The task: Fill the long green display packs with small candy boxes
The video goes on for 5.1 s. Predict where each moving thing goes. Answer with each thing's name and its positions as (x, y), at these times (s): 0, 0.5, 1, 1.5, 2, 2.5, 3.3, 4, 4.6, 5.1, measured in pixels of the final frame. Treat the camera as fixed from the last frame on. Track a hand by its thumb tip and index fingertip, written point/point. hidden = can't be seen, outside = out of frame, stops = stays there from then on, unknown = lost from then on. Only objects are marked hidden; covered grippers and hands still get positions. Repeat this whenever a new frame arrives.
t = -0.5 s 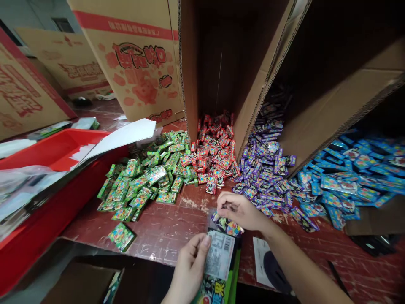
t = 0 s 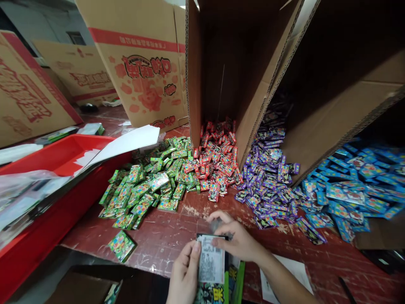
long green display pack: (211, 277) (194, 269) (206, 270) (187, 275) (185, 276) (214, 280) (215, 281) (211, 279) (216, 287) (218, 281)
small red candy box: (214, 192) (215, 202) (204, 217) hidden hidden hidden hidden hidden hidden hidden
small green candy box: (168, 205) (168, 205) (168, 205) (167, 205) (193, 203) (215, 226) (214, 226) (209, 232) hidden hidden
left hand: (202, 243)/(207, 242) (186, 245)/(189, 244) (197, 243)/(203, 242) (174, 249)/(180, 248) (173, 250)/(178, 248) (205, 246)/(210, 246) (204, 245)/(210, 246) (197, 245)/(195, 229) (206, 252)/(206, 248) (212, 255)/(207, 250)
right hand: (214, 230)/(215, 235) (221, 204)/(216, 205) (209, 216)/(205, 203) (177, 213)/(175, 205) (200, 195)/(199, 199) (208, 217)/(201, 212) (206, 218)/(206, 214) (216, 238)/(212, 226) (226, 251)/(224, 239) (219, 255)/(217, 250)

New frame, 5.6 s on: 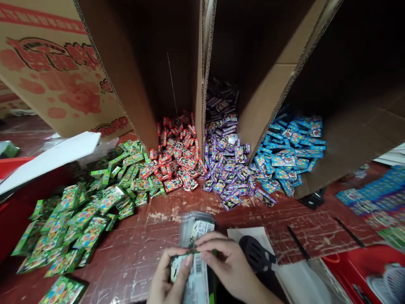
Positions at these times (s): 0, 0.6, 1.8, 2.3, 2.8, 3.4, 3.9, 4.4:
long green display pack: (195, 282) (233, 271) (228, 265) (231, 274) (193, 256) (203, 299) stops
left hand: (192, 256)/(187, 253) (239, 248)/(239, 249) (239, 252)/(229, 239) (236, 258)/(221, 225) (190, 238)/(185, 230) (198, 270)/(190, 253) (199, 262)/(197, 261) (194, 248)/(197, 254)
right hand: (209, 247)/(204, 248) (241, 228)/(241, 232) (231, 238)/(227, 211) (233, 236)/(224, 216) (228, 259)/(235, 220) (210, 253)/(210, 232) (211, 254)/(218, 226) (208, 239)/(210, 216)

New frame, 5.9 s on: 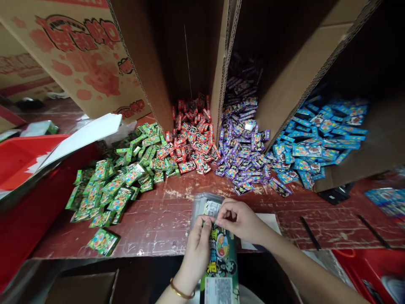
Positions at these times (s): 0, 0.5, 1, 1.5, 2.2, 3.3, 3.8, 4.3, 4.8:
long green display pack: (221, 266) (213, 228) outside hidden hidden hidden hidden hidden hidden
long green display pack: hidden hidden hidden (214, 228) (211, 246) (210, 209) (213, 219) (217, 231) (221, 243)
small blue candy box: hidden hidden hidden hidden hidden hidden hidden (323, 150) (233, 194)
left hand: (209, 219)/(216, 225) (208, 203)/(191, 190) unknown
right hand: (217, 223)/(220, 225) (225, 219)/(218, 215) outside (341, 207)/(339, 199) (204, 214)/(208, 216) (221, 219)/(227, 222) unknown

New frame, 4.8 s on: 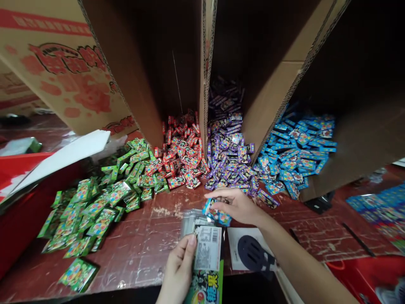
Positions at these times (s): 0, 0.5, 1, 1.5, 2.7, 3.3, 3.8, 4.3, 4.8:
long green display pack: (206, 269) (206, 271) (207, 269) (200, 262) (195, 259) (187, 263) (174, 257) (174, 261) (179, 265)
left hand: (197, 238)/(204, 238) (197, 239)/(204, 250) (200, 239)/(204, 255) (193, 236)/(198, 241) (187, 236)/(194, 241) (177, 239)/(185, 244) (161, 245)/(170, 244) (162, 243)/(172, 243) (166, 246)/(174, 252)
right hand: (212, 206)/(207, 198) (212, 203)/(212, 196) (214, 212)/(215, 208) (212, 207)/(211, 206) (200, 208)/(196, 204) (189, 230)/(193, 228) (184, 176)/(188, 164) (182, 174)/(186, 170) (176, 230)/(179, 238)

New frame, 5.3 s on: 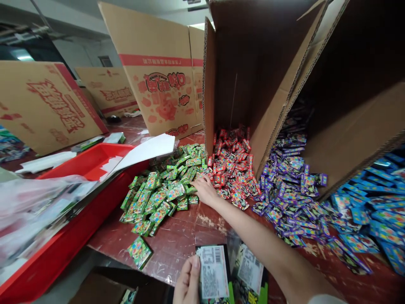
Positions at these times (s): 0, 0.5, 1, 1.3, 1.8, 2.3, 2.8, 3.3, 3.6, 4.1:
long green display pack: (214, 277) (254, 286) (258, 292) (259, 286) (267, 287) (293, 297) (303, 301) (288, 298) (300, 281) outside
small green candy box: (192, 188) (246, 230) (238, 243) (241, 263) hidden hidden hidden hidden hidden hidden
left hand: (202, 259)/(206, 261) (228, 253)/(231, 250) (230, 262)/(229, 251) (234, 277)/(227, 254) (229, 273)/(229, 265) (235, 263)/(230, 260) (244, 267)/(244, 274) (243, 271)/(238, 265) (248, 234)/(244, 228) outside/(322, 278)
right hand: (195, 191)/(189, 182) (246, 224)/(240, 218) (240, 248)/(237, 240) (243, 270)/(238, 260) (247, 270)/(242, 267) (250, 262)/(247, 259) (260, 266)/(255, 264) (258, 273)/(253, 270) (294, 264)/(290, 249) outside/(367, 297)

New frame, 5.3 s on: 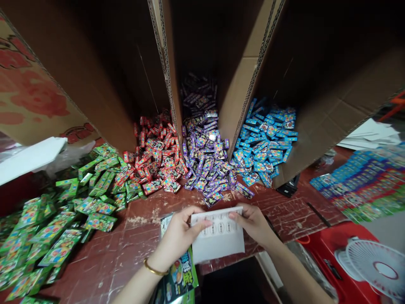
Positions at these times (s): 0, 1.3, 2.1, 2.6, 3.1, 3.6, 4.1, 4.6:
white sticker sheet: (218, 234) (217, 248) (219, 244) (232, 242) stops
dark round slotted weight: hidden hidden hidden hidden (263, 221) (236, 239) stops
left hand: (211, 223)/(207, 220) (204, 218)/(204, 220) (200, 220)/(194, 233) (219, 222)/(215, 230) (219, 220)/(216, 223) (220, 223)/(219, 223) (220, 224)/(219, 224) (220, 224)/(215, 213)
right hand: (230, 215)/(232, 216) (233, 214)/(237, 221) (236, 213)/(243, 226) (249, 217)/(252, 224) (258, 226)/(261, 210) (245, 213)/(240, 208) (243, 213)/(239, 203) (243, 232)/(255, 205)

